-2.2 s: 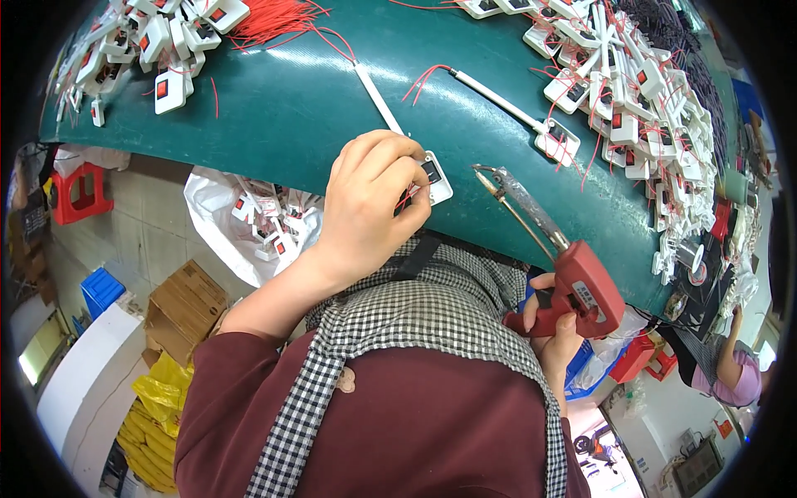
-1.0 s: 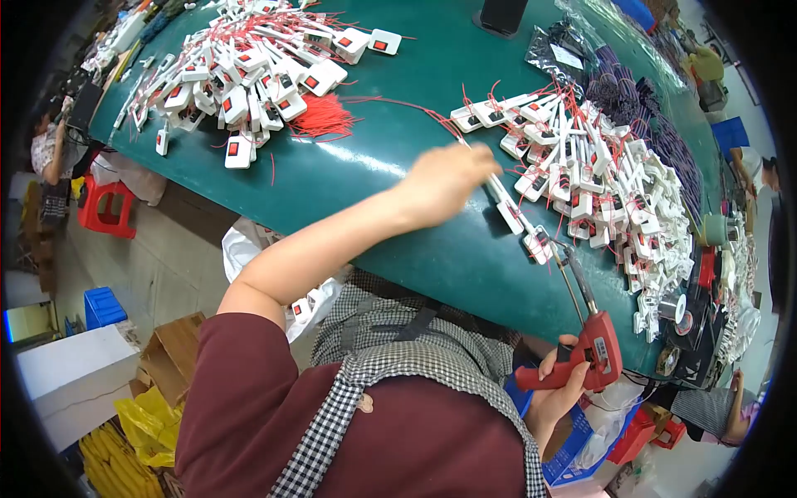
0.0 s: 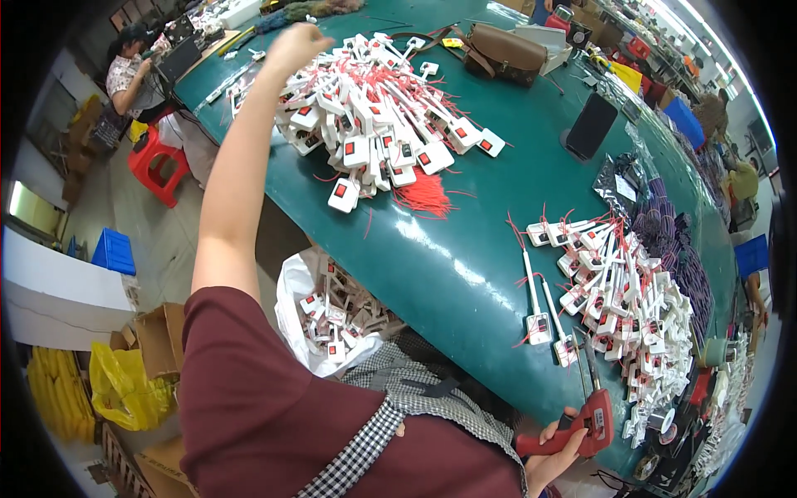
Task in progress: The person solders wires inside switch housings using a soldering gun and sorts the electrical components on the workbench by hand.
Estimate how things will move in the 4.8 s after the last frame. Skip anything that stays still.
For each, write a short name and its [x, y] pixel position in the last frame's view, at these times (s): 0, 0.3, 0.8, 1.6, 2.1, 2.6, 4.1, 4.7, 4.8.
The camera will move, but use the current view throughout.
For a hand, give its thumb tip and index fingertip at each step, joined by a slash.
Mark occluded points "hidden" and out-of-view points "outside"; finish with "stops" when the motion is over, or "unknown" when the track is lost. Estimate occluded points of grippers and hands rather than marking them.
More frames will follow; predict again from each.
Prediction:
red soldering gun: [595, 418] [594, 419] [594, 430] [591, 441] [567, 440] [552, 434] [556, 437] [565, 435] [567, 437]
white switch housing with stem and red wires: hidden hidden [378, 75] [492, 347] [495, 346] [495, 349] hidden [497, 350] [497, 350]
left hand: [333, 42]/[319, 41] [341, 71]/[337, 66] [374, 60]/[381, 54] [468, 368]/[483, 369] [488, 336]/[490, 334] [488, 345]/[489, 341] unknown
right hand: [588, 428]/[587, 408] [587, 429]/[585, 410] [587, 438]/[583, 419] [583, 454]/[586, 427] [555, 456]/[556, 425] [533, 451]/[531, 425] [539, 451]/[533, 427] [553, 450]/[547, 426] [556, 450]/[547, 428]

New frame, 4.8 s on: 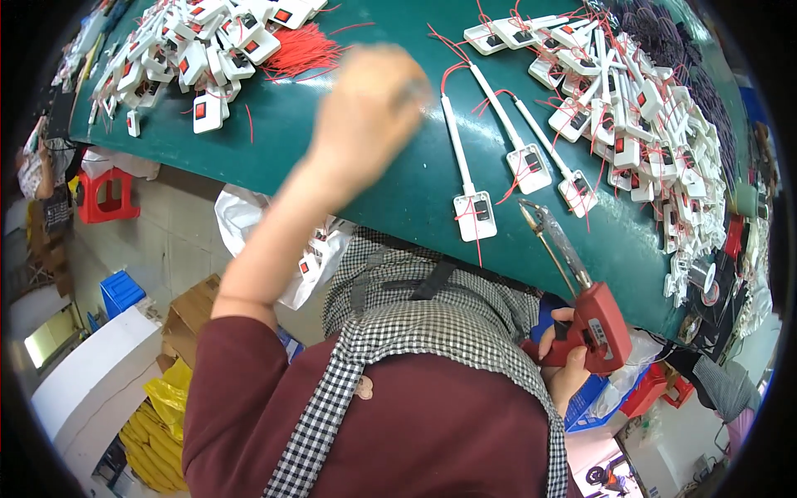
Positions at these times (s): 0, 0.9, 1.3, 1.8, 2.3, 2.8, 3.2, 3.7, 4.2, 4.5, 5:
red soldering gun: [599, 322] [582, 324] [578, 321] [581, 324] [578, 322] [597, 322] [620, 321] [644, 337] [646, 334] [653, 351] [658, 290]
white switch housing with stem and red wires: [529, 168] [529, 168] [529, 168] [529, 168] [529, 168] [529, 168] [529, 168] [516, 161] [537, 169] [530, 125] hidden
white switch housing with stem and red wires: [578, 194] [578, 194] [578, 194] [578, 194] [578, 194] [578, 194] [578, 194] [578, 194] [579, 184] [600, 148] hidden
white switch housing with stem and red wires: [474, 215] [479, 215] [479, 214] [479, 215] [479, 215] [479, 216] [471, 221] [506, 200] [534, 201] [515, 155] hidden
left hand: [419, 102]/[412, 92] [466, 220]/[465, 214] [466, 219]/[468, 212] [462, 220]/[466, 216] [468, 221]/[468, 215] [463, 220]/[465, 216] [451, 238]/[493, 192] [474, 127]/[513, 126] [523, 149]/[556, 149] [558, 107]/[574, 95] [592, 146]/[637, 139]
right hand: [586, 350]/[573, 305] [565, 355]/[556, 307] [563, 351]/[541, 329] [566, 354]/[551, 309] [563, 353]/[542, 324] [583, 354]/[574, 303] [606, 351]/[601, 299] [638, 359]/[637, 320] [638, 348]/[642, 319] [648, 358]/[653, 328] [661, 314]/[657, 272]

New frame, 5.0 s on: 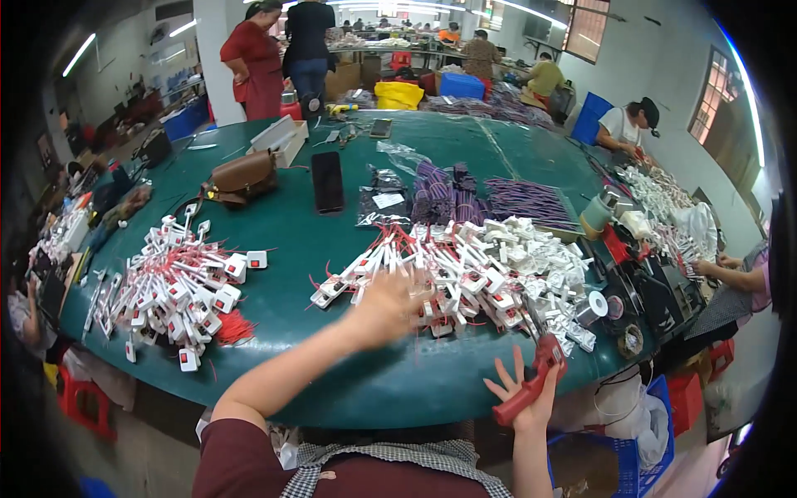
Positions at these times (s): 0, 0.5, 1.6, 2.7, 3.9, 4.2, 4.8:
red soldering gun: [545, 356] [501, 313] hidden [514, 336] stops
bunch of white switch housings: hidden hidden hidden [139, 312] [140, 332] [275, 360] [329, 355]
left hand: [410, 320]/[430, 294] [423, 329]/[441, 323] [162, 289]/[145, 288] [149, 293]/[132, 265] [145, 280]/[134, 272] [276, 307]/[269, 302] [178, 281]/[151, 275]
right hand: [559, 367]/[538, 348] [512, 316]/[488, 301] unknown

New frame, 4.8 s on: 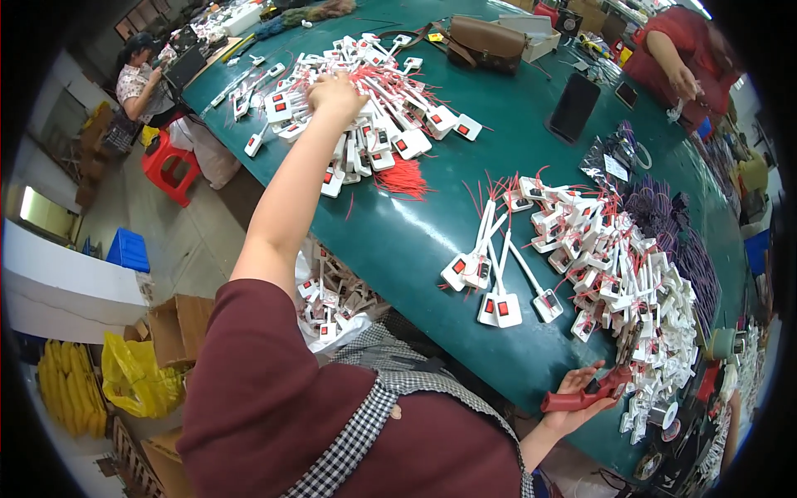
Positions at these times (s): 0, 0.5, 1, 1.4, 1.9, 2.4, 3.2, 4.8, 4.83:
bunch of white switch housings: hidden hidden [327, 118] [320, 133] [339, 146] [484, 244] [472, 215] stops
white switch housing with stem and red wires: hidden hidden hidden hidden hidden [294, 247] [345, 275] hidden hidden
left hand: [365, 98]/[334, 77] [346, 96]/[321, 73] [339, 96]/[322, 67] [323, 100]/[322, 67] [334, 94]/[331, 80] [503, 193]/[480, 168] [361, 230]/[366, 224] [359, 305]/[354, 297] [367, 309]/[363, 301]
right hand: [612, 400]/[605, 363] [608, 401]/[606, 366] [608, 400]/[608, 368] [609, 401]/[606, 367] [611, 403]/[609, 369] [620, 400]/[618, 364] [617, 404]/[625, 366] [609, 398]/[598, 365] [609, 398]/[598, 365]

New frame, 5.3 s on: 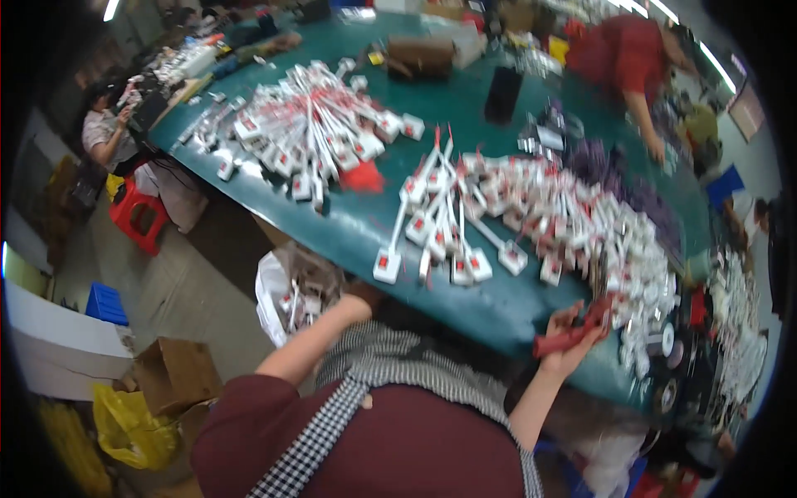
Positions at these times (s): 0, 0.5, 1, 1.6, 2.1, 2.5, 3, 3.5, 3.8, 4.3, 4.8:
red soldering gun: [595, 315] [594, 321] [595, 330] [595, 341] [597, 337] [597, 339] [591, 344] [611, 280] [613, 266] [616, 310] [597, 335]
bunch of white switch housings: [448, 237] [448, 237] [448, 237] [429, 237] [412, 228] stops
large heap of white switch housings: [579, 230] [579, 230] [579, 230] [579, 230] [579, 230] [569, 218] [587, 239] [596, 239] stops
white switch housing with stem and red wires: hidden hidden hidden [455, 267] [441, 254] stops
left hand: [377, 297]/[381, 288] [371, 273]/[368, 213] [437, 205]/[424, 167] [453, 239]/[444, 229] [471, 131]/[464, 134] [488, 166]/[478, 162] [552, 194]/[524, 180] [542, 182]/[520, 165] [554, 178]/[536, 169] [530, 155]/[525, 158] [437, 194]/[458, 186]

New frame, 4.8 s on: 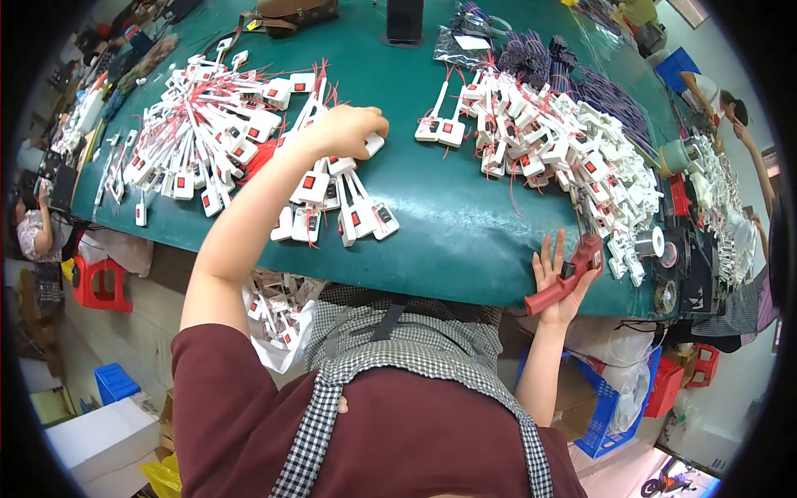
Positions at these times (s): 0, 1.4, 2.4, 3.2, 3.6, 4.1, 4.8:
red soldering gun: [585, 255] [531, 237] [535, 249] [556, 311] [552, 311] [561, 315] [582, 316]
white switch housing with stem and red wires: [370, 143] [468, 222] [471, 232] [471, 237] [472, 237] [473, 237] [503, 238]
white switch housing with stem and red wires: [382, 220] [382, 220] [382, 220] [382, 220] [382, 220] [382, 220] [416, 233]
left hand: [362, 146]/[384, 129] [453, 231]/[457, 226] [454, 272]/[463, 266] [463, 237]/[462, 232] [464, 238]/[463, 233] [464, 240]/[463, 234] [388, 240]/[408, 199]
right hand: [597, 273]/[582, 237] [551, 255]/[516, 220] [554, 265]/[521, 234] [543, 328]/[538, 306] [536, 329]/[531, 312] [544, 332]/[538, 310] [574, 330]/[569, 307]

